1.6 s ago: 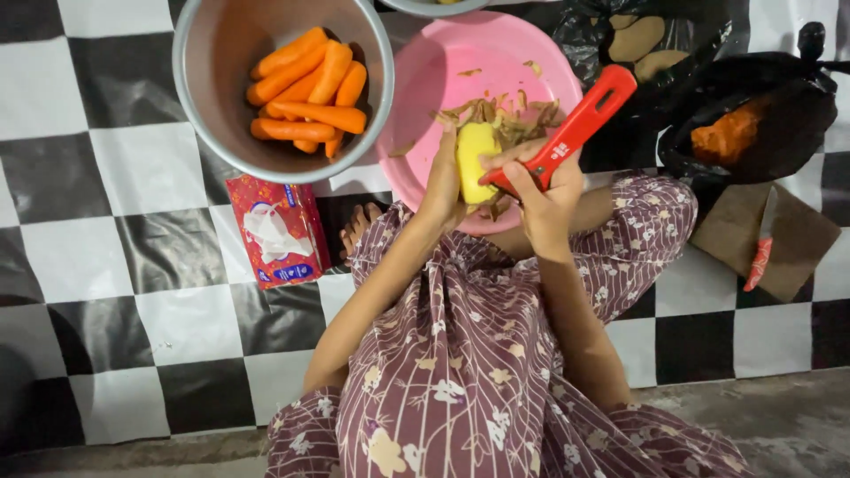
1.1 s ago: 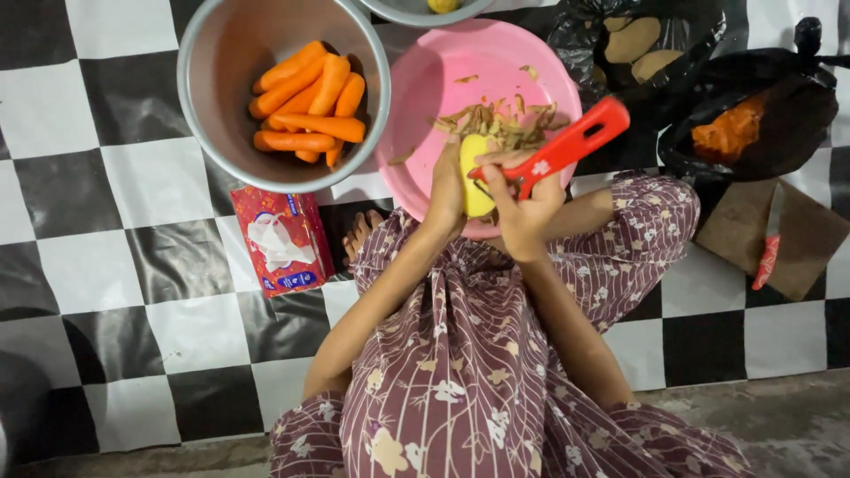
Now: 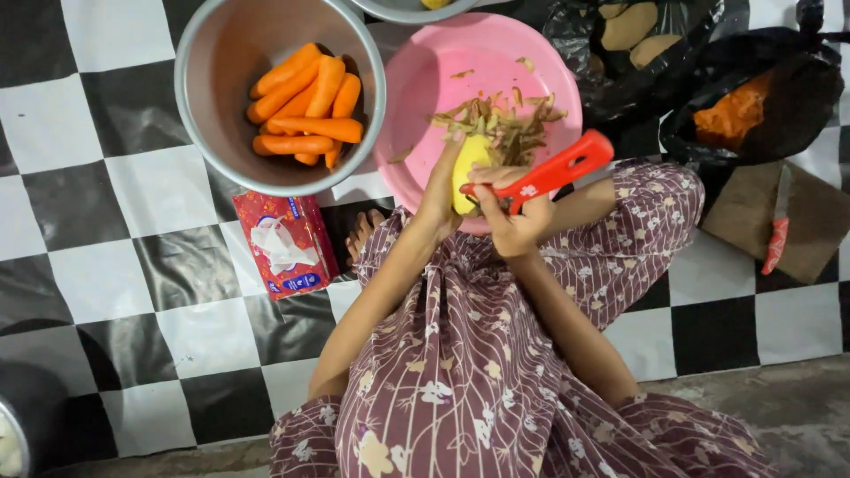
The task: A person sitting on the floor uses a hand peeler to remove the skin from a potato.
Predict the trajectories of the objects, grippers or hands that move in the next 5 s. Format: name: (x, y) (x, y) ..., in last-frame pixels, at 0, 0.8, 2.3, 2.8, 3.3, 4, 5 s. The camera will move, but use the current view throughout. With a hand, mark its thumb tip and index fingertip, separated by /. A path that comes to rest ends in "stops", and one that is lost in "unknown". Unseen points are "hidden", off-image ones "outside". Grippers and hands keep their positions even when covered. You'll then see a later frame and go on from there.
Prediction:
red hand peeler: (545, 177) (604, 87) (613, 97) (609, 123) (603, 139) (616, 99) (584, 139)
peeled yellow potato: (470, 173) (484, 196) (479, 198) (494, 182) (491, 185) (494, 196) (470, 169)
left hand: (458, 128)/(481, 141) (476, 150)/(500, 166) (471, 150)/(496, 165) (509, 197)/(501, 149) (519, 202)/(512, 157) (521, 199)/(508, 166) (494, 186)/(480, 138)
right hand: (471, 186)/(492, 188) (550, 95)/(561, 96) (565, 103)/(575, 108) (589, 116)/(596, 118) (498, 166)/(539, 144) (540, 101)/(570, 106) (482, 146)/(527, 144)

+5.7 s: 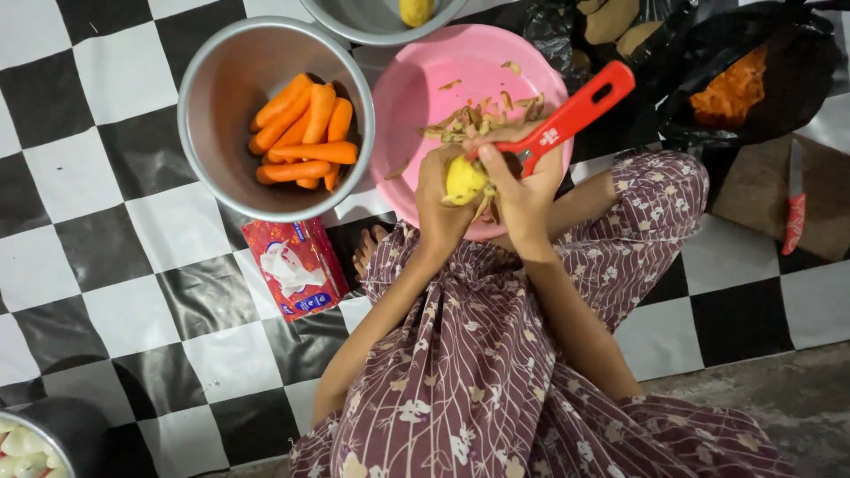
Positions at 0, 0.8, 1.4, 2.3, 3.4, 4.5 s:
red hand peeler: (563, 123) (530, 143) (555, 124) (595, 106) (579, 128) (533, 127)
peeled yellow potato: (465, 179) (465, 186) (473, 181) (496, 206) (443, 166) (467, 190)
left hand: (488, 183)/(467, 152) (499, 199)/(479, 155) (494, 200)/(473, 153) (495, 228)/(500, 183) (487, 177)/(440, 143) (510, 205)/(490, 154)
right hand: (465, 144)/(492, 138) (451, 177)/(476, 164) (470, 148)/(501, 128) (517, 125)/(543, 119) (539, 130)/(555, 134) (458, 180)/(473, 161)

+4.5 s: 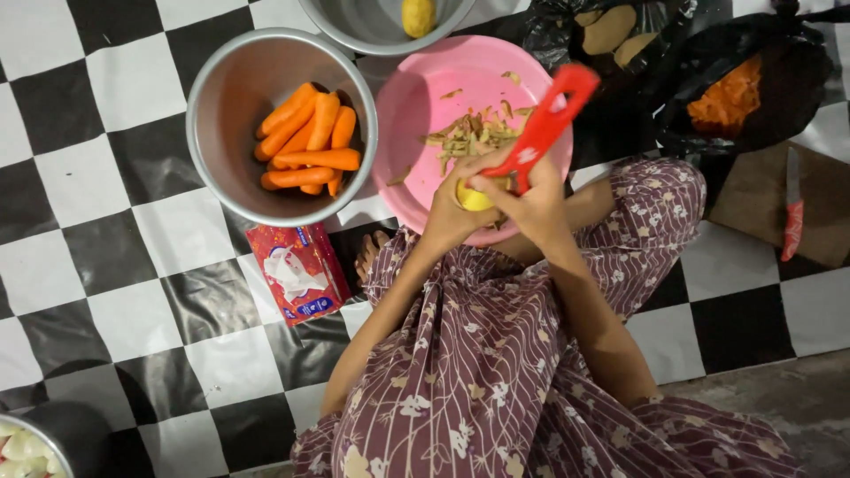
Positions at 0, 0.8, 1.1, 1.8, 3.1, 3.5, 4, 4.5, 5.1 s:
red hand peeler: (539, 131) (580, 109) (580, 126) (574, 98) (560, 108) (554, 104) (578, 97) (556, 116) (563, 127)
peeled yellow potato: (474, 194) (475, 191) (463, 185) (463, 176) (474, 183) (470, 184) (476, 190) (469, 185) (477, 197)
left hand: (516, 209)/(498, 159) (508, 202)/(481, 159) (496, 195)/(463, 156) (483, 195)/(461, 151) (482, 188)/(467, 156) (477, 186)/(459, 152) (485, 214)/(465, 163) (476, 185)/(454, 162) (480, 204)/(463, 163)
right hand: (466, 183)/(480, 165) (507, 121)/(528, 117) (488, 154)/(500, 153) (496, 124)/(507, 125) (493, 148)/(487, 153) (484, 130)/(497, 128) (524, 117)/(536, 117) (496, 129)/(507, 128) (489, 164)/(504, 140)

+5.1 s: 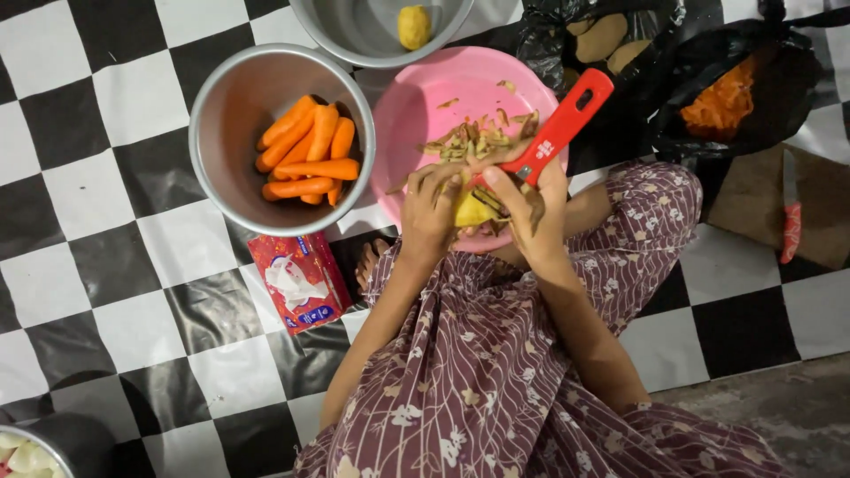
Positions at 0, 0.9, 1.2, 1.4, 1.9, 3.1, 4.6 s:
red hand peeler: (554, 134) (565, 151) (594, 138) (586, 137) (546, 152) (527, 191) (583, 182)
peeled yellow potato: (474, 204) (464, 199) (451, 202) (442, 191) (427, 197) outside outside
brown-skinned potato: (571, 80) (571, 80) (571, 80) (571, 80) (571, 80) (571, 80) (525, 114)
left hand: (477, 211)/(459, 171) (471, 197)/(451, 174) (464, 195)/(437, 179) (480, 209)/(430, 166) (388, 171)/(440, 174) outside (506, 96)/(514, 87)
right hand: (483, 172)/(497, 148) (490, 185)/(492, 180) (537, 146)/(547, 146) (511, 151)/(531, 148) (517, 158)/(522, 159) (522, 201)/(507, 200) (536, 190)/(558, 172)

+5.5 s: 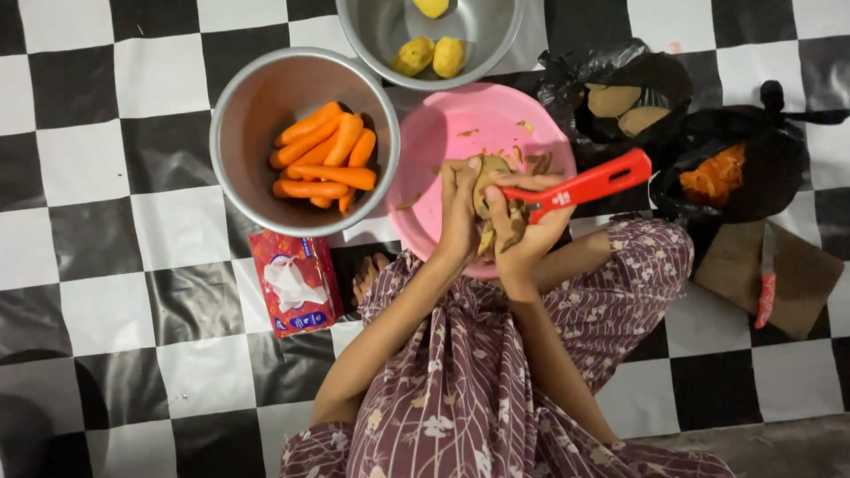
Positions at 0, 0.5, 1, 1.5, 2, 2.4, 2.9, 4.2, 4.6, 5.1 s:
red hand peeler: (578, 190) (570, 159) (604, 172) (588, 188) (567, 195) (589, 155) (566, 190) (575, 156) (565, 203) (586, 177)
brown-skinned potato: (490, 186) (483, 195) (483, 207) (478, 212) (477, 212) (494, 219) (472, 222) (487, 233) (473, 212) (486, 211)
left hand: (474, 160)/(475, 169) (467, 168)/(466, 177) (469, 180)/(473, 186) (464, 179)/(470, 191) (468, 182)/(471, 196) (487, 188)/(490, 190) (468, 188)/(465, 193) (485, 207)/(484, 204) (462, 179)/(464, 188) (471, 179)/(467, 194)
right hand: (482, 182)/(530, 179) (489, 160)/(534, 162) (526, 160)/(557, 166) (507, 183)/(542, 165) (483, 187)/(522, 186) (536, 153)/(560, 155) (485, 205)/(526, 183) (511, 153)/(529, 156) (486, 201)/(519, 192) (527, 167)/(538, 179)

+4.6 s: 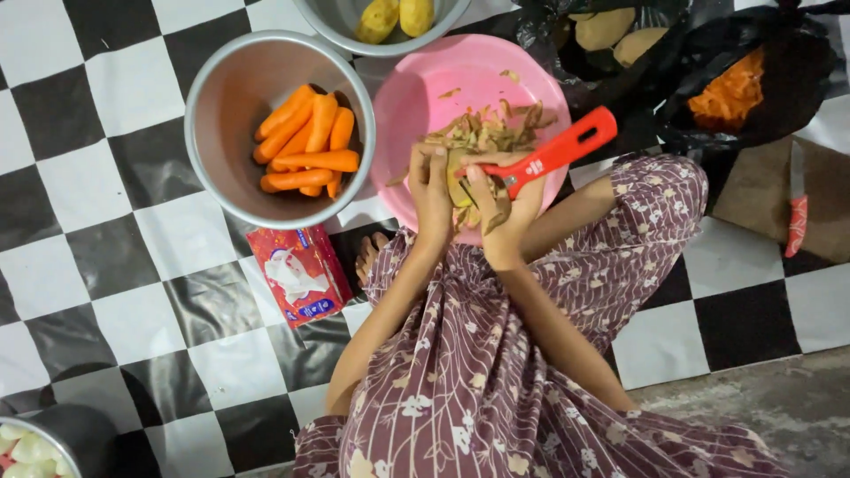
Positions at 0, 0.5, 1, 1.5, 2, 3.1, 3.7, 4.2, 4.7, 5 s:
red hand peeler: (549, 157) (568, 124) (554, 108) (555, 156) (545, 95) (532, 160) (579, 128) (524, 156) (548, 131) (544, 140)
brown-skinned potato: (461, 179) (471, 177) (471, 188) (461, 181) (472, 198) (455, 189) (458, 171) (451, 190) (467, 173) (456, 174)
left hand: (443, 147)/(447, 156) (448, 146)/(448, 162) (455, 152)/(450, 168) (443, 143)/(442, 160) (455, 165)/(450, 176) (452, 150)/(449, 163) (443, 140)/(453, 140) (443, 143)/(439, 166) (456, 136)/(455, 138) (439, 139)/(445, 161)
right hand: (464, 167)/(497, 152) (503, 123)/(517, 134) (475, 116)/(507, 118) (460, 159)/(500, 146) (488, 100)/(508, 108) (463, 165)/(504, 152) (502, 121)/(532, 124) (446, 168)/(481, 157) (498, 137)/(509, 135) (480, 156)/(494, 131)

